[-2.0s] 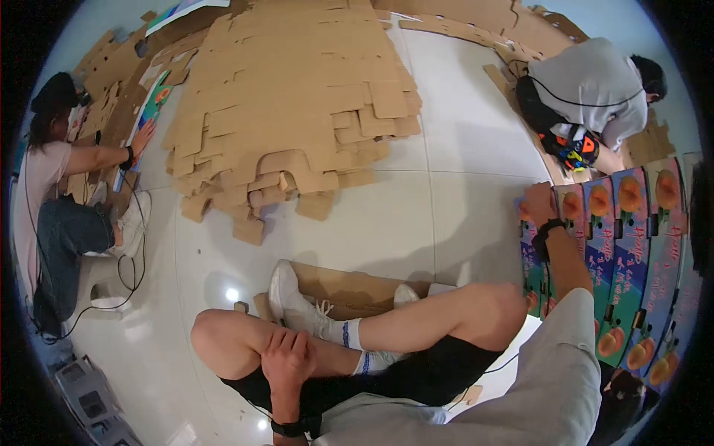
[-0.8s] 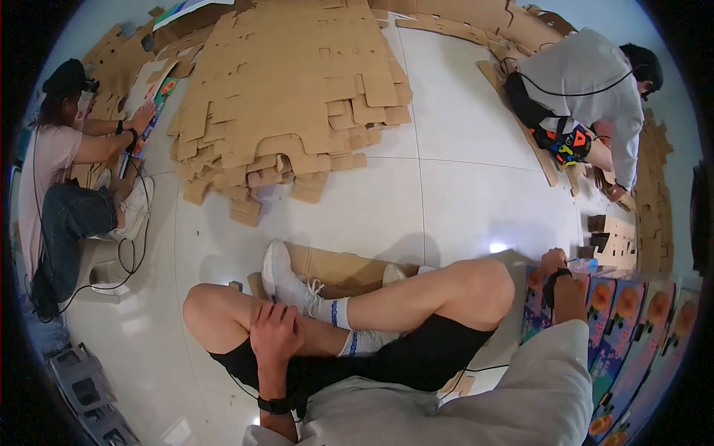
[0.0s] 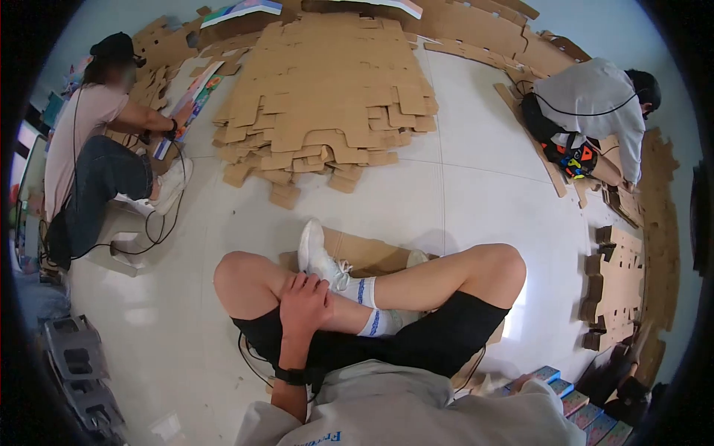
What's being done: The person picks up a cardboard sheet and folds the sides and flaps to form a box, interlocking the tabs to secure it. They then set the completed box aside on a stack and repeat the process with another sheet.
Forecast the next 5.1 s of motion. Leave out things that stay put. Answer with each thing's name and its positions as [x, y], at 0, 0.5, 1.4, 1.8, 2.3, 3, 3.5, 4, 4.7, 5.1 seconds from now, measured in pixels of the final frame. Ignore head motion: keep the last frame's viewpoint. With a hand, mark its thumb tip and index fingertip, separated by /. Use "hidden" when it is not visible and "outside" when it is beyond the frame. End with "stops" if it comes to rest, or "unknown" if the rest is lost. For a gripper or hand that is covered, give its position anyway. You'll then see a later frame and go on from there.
cardboard peach box blank: [321, 80] [321, 80] [343, 84] [365, 212] [356, 249] [354, 248] [348, 240] [341, 237] [328, 234] [321, 239]
left hand: [326, 293]/[322, 290] [325, 276]/[319, 270] [298, 140]/[298, 150] [302, 400]/[304, 389] [270, 361]/[269, 337] [302, 327]/[295, 293] [295, 327]/[279, 293] [311, 318]/[293, 288] [316, 322]/[299, 295] [281, 359]/[281, 353]
right hand: [503, 358]/[510, 354] [495, 342]/[502, 344] [504, 284]/[510, 290] [433, 308]/[450, 283] [421, 332]/[433, 303] [454, 347]/[461, 344] [464, 308]/[482, 288] [435, 292]/[441, 276] [376, 310]/[373, 288] [384, 296]/[417, 239]

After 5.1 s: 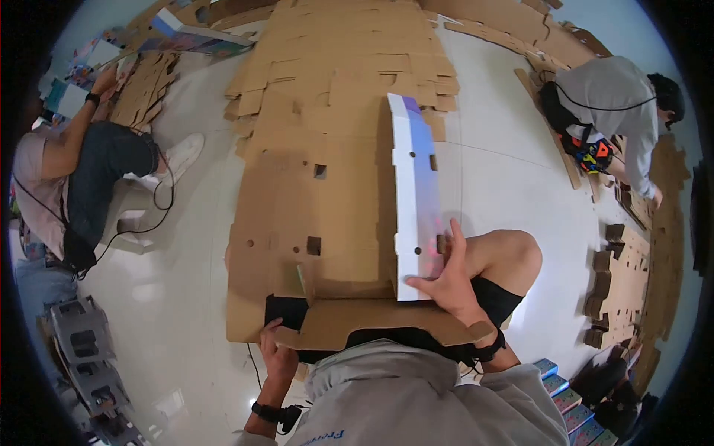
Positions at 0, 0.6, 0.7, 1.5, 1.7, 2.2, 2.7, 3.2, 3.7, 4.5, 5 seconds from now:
cardboard peach box blank: [344, 217] [337, 218] [339, 217] [376, 201] [375, 199] [378, 198] [379, 196] [377, 196] [375, 194] [427, 215] [411, 212]
left hand: [296, 340]/[297, 334] [250, 274]/[233, 247] [255, 276]/[239, 247] [382, 295]/[415, 269] [382, 297]/[414, 273] [379, 279]/[403, 258] [364, 255]/[383, 238] [321, 245]/[319, 222] [317, 242]/[319, 227] [336, 312]/[329, 282] [334, 309]/[335, 294]
right hand: [407, 278]/[442, 222] [408, 277]/[437, 224] [407, 278]/[437, 225] [425, 264]/[439, 228] [439, 245]/[439, 223] [442, 295]/[439, 257] [442, 273]/[462, 246] [437, 240]/[441, 227] [426, 229]/[434, 217] [442, 315]/[470, 284] [438, 310]/[462, 277]

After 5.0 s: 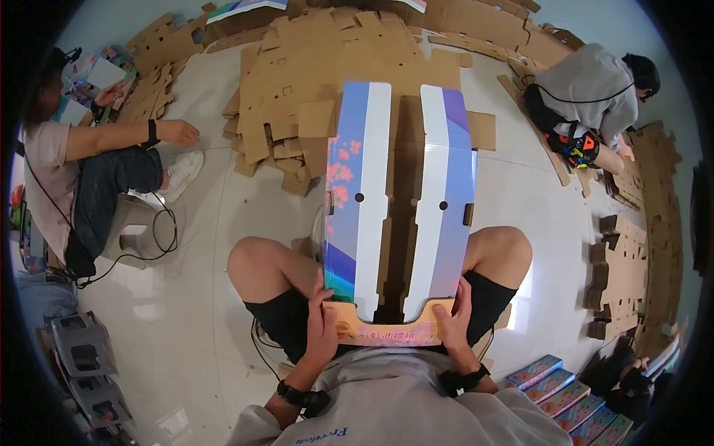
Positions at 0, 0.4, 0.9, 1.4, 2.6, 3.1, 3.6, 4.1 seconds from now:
cardboard peach box blank: [399, 212] [401, 217] [381, 229] [381, 240] [377, 253] [378, 251] [380, 248] [379, 263]
left hand: [331, 307]/[331, 293] [337, 288]/[323, 258] [324, 271]/[305, 252] [344, 188]/[334, 172] [258, 186]/[264, 181] [311, 155]/[322, 154] [304, 156]/[302, 141] [317, 206]/[320, 177]
right hand: [432, 305]/[453, 272] [433, 303]/[452, 274] [423, 319]/[442, 279] [435, 342]/[445, 293] [392, 189]/[405, 192] [487, 148]/[491, 137] [443, 149]/[435, 130] [453, 183]/[433, 166]

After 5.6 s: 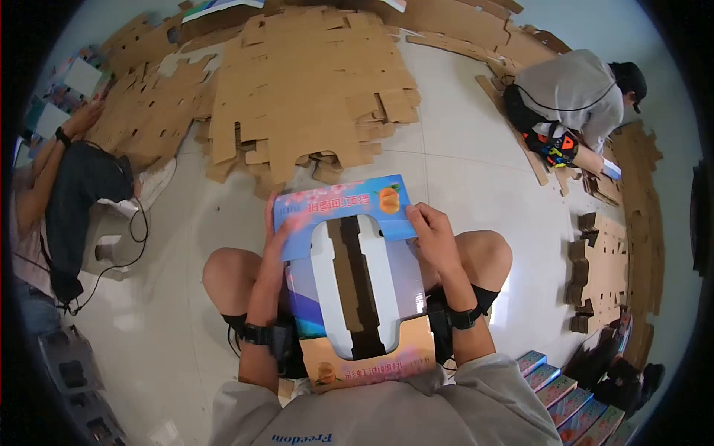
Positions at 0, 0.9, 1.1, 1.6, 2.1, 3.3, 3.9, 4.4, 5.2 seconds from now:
left hand: [290, 218]/[276, 194] [288, 247]/[277, 222] [290, 248]/[283, 223] [287, 234]/[275, 216] [295, 240]/[282, 215] [333, 277]/[341, 228] [326, 256]/[315, 224] [320, 261]/[297, 226] [305, 272]/[289, 237]
right hand: [408, 207]/[407, 221] [390, 225]/[394, 208] [391, 229]/[395, 210] [405, 251]/[405, 232] [372, 350]/[373, 314] [361, 265]/[382, 210] [371, 257]/[373, 223] [383, 256]/[381, 231] [355, 378]/[346, 327]

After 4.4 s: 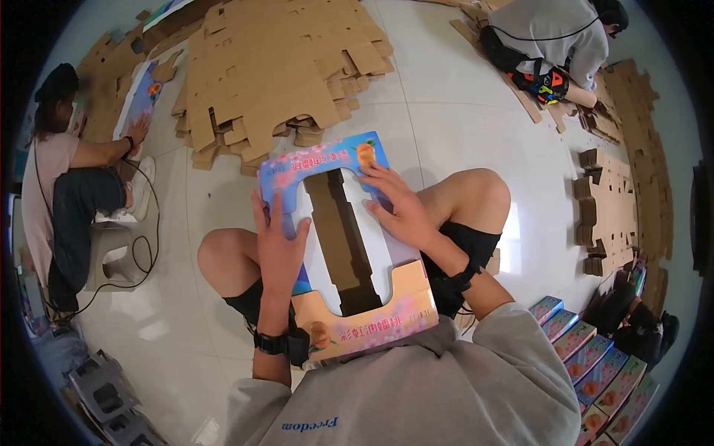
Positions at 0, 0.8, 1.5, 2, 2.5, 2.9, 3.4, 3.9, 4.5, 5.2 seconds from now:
cardboard peach box blank: [340, 245] [342, 243] [434, 101] [550, 181] [543, 213] [503, 163] [509, 159] stops
cardboard peach box blank: [277, 60] [277, 60] [277, 60] [277, 60] [275, 61] [275, 68] [285, 83] [285, 136] [294, 183] [305, 188]
left hand: [306, 222]/[276, 190] [295, 236]/[273, 203] [280, 177]/[275, 157] [247, 156]/[253, 153] [256, 151]/[261, 156] [259, 164]/[265, 173] [280, 194]/[282, 197] [191, 301]/[191, 267] [266, 393]/[255, 356] [298, 288]/[279, 262]
right hand: [369, 205]/[362, 179] [356, 339]/[338, 284] [452, 226]/[428, 185] [540, 216]/[551, 187] [518, 202]/[542, 191] [495, 163]/[503, 148] [486, 180]/[507, 155] [483, 191]/[480, 190] [392, 249]/[419, 199] [417, 302]/[413, 291]

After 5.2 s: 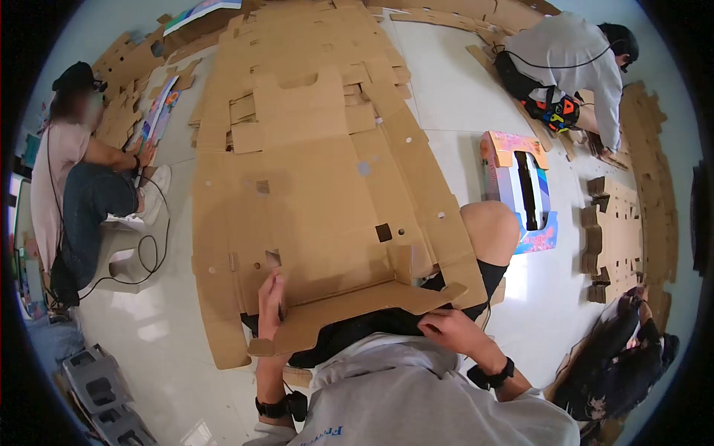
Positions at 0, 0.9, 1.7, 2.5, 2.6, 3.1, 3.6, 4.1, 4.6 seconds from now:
cardboard peach box blank: [324, 217] [314, 220] [308, 221] [311, 221] [313, 221] [310, 221] [338, 212] stops
left hand: [311, 313]/[294, 286] [306, 316]/[302, 308] [310, 316]/[303, 294] [274, 319]/[265, 307] [270, 314]/[263, 294] [259, 293]/[251, 289] [361, 299]/[384, 277] [360, 272]/[375, 254] [308, 245]/[294, 218]
right hand: [424, 329]/[421, 319] [442, 233]/[444, 215] [376, 265]/[371, 256] [387, 261]/[408, 215] [388, 261]/[410, 215] [388, 260]/[406, 215] [392, 262]/[409, 217] [413, 304]/[402, 274] [402, 269]/[424, 241]

